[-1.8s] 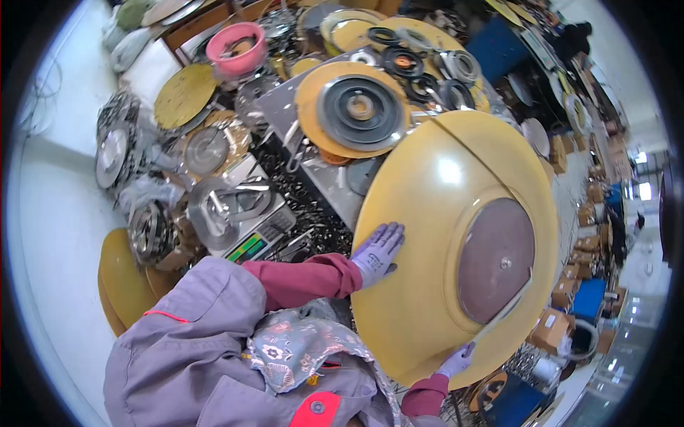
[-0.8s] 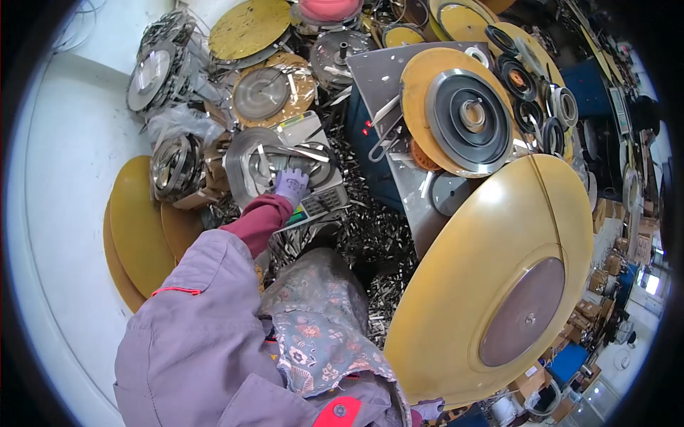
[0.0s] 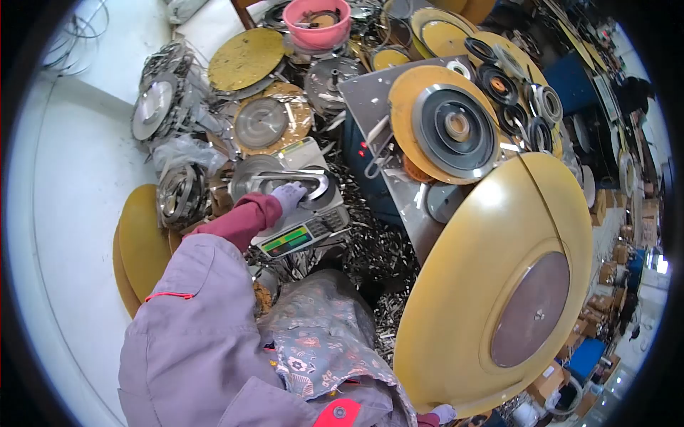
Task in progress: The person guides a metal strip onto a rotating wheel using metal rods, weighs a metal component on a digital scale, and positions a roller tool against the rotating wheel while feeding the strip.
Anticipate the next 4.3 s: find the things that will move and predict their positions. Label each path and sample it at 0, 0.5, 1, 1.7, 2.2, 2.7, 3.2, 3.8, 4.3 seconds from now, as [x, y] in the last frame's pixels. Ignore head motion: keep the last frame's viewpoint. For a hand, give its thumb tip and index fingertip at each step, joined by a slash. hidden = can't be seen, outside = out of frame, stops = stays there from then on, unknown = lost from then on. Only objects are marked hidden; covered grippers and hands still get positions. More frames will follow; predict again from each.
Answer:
flat metal bar with hooked tip: [483, 399] [481, 398] [474, 381] [479, 381] [481, 387] [484, 382] [479, 386] [476, 363] [472, 336]
oblong bundle of metal strip: [291, 185] [287, 149] [344, 91] [367, 107] [371, 116] stops
small round coil of metal strip: [316, 187] [316, 187] [316, 187] [316, 187] [316, 187] [313, 182] [320, 193] [468, 291] [464, 285]
left hand: [297, 205]/[302, 196] [288, 146]/[296, 134] [347, 126]/[357, 122] [371, 130]/[381, 131] [312, 126]/[321, 115] [328, 189]/[335, 185] [309, 200]/[310, 199] [462, 285]/[453, 278] [408, 320]/[405, 311]
right hand: [452, 403]/[452, 406] [441, 400]/[444, 402] [423, 391]/[428, 392] [431, 391]/[429, 391] [440, 398]/[431, 400] [441, 387]/[432, 389] [435, 396]/[431, 398] [451, 414]/[453, 411] [445, 395]/[458, 386]

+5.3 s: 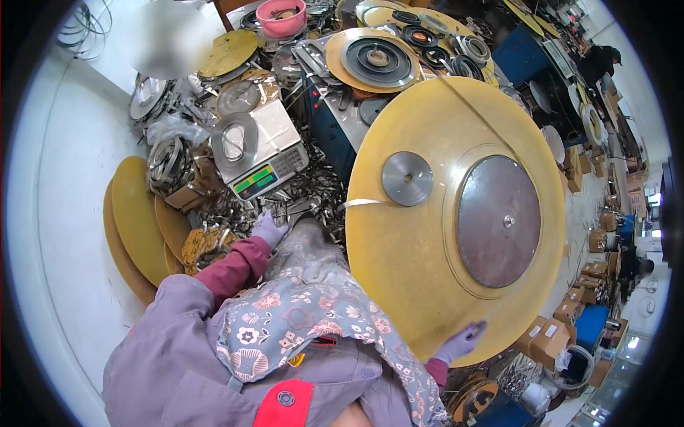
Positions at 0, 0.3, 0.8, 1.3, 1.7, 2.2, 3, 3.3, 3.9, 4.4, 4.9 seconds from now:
flat metal bar with hooked tip: [464, 302] [470, 320] [477, 303] stops
small round coil of metal strip: [407, 178] [407, 178] [407, 178] [407, 178] [407, 178] [407, 178] [409, 177] [409, 176] [413, 164] stops
short shiny metal rod: hidden hidden hidden hidden hidden [400, 207] [411, 200] [407, 198] [434, 377] hidden hidden
left hand: [287, 228]/[272, 211] [288, 234]/[275, 218] [278, 248]/[266, 236] [295, 213]/[288, 196] [337, 172]/[334, 157] [366, 165]/[366, 163] [364, 169]/[363, 168] [364, 168]/[364, 165] [365, 154]/[366, 152] [336, 138]/[330, 132] [350, 105]/[346, 96]
right hand: [475, 325]/[485, 322] [485, 331]/[486, 327] [454, 359]/[456, 357] [421, 376]/[423, 375] [376, 382]/[379, 381] [380, 242]/[393, 236] [409, 237]/[420, 225] [397, 235]/[409, 223] [414, 374]/[419, 381] [426, 338]/[430, 341] [413, 351]/[414, 353]

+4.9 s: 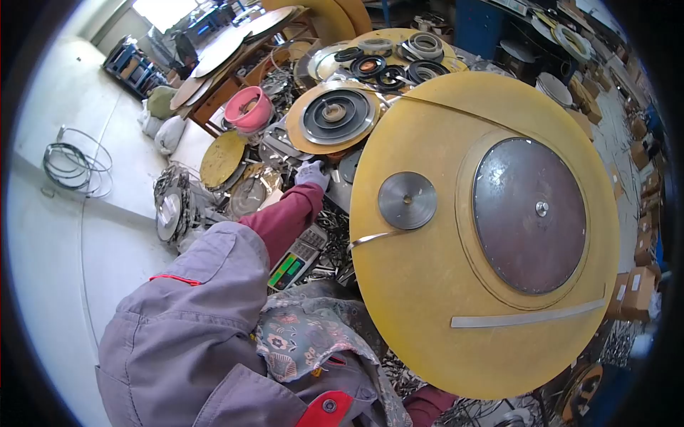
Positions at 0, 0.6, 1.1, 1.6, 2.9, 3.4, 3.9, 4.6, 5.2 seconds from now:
flat metal bar with hooked tip: [529, 317] [542, 313] [542, 315] [547, 316] [430, 321] [500, 234] [531, 186] [527, 178] [523, 181]
small round coil of metal strip: [407, 201] [407, 201] [407, 201] [407, 201] [411, 188] [423, 143] [439, 159] [438, 167] [437, 170]
metal rod with loop handle: [326, 169] [309, 175] [317, 179] [307, 188] [356, 201] [378, 160] [395, 170] [392, 176] [390, 182]
left hand: [328, 171]/[322, 164] [318, 186]/[307, 176] [320, 192]/[326, 183] [299, 220]/[295, 213] [313, 234]/[331, 219] [350, 188]/[348, 188] [357, 198]/[352, 198] [351, 201]/[347, 199] [351, 210]/[347, 211]
right hand: [484, 385]/[489, 386] [480, 320]/[499, 317] [476, 352]/[494, 348] [485, 369]/[488, 375] [398, 411]/[403, 408] [460, 319]/[464, 316] [516, 243]/[526, 235] [513, 238]/[525, 229] [506, 235]/[520, 229]

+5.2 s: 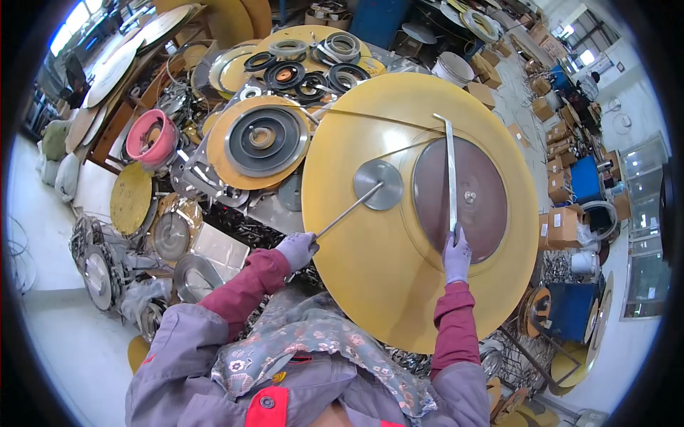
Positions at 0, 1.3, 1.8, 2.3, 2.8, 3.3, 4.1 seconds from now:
small round coil of metal strip: [378, 185] [382, 192] [383, 195] [385, 197] [385, 199] stops
metal rod with loop handle: [347, 211] [351, 219] [352, 220] [352, 223] stops
left hand: [317, 246]/[310, 246] [318, 251]/[311, 251] [319, 253]/[312, 251] [320, 255]/[313, 254] stops

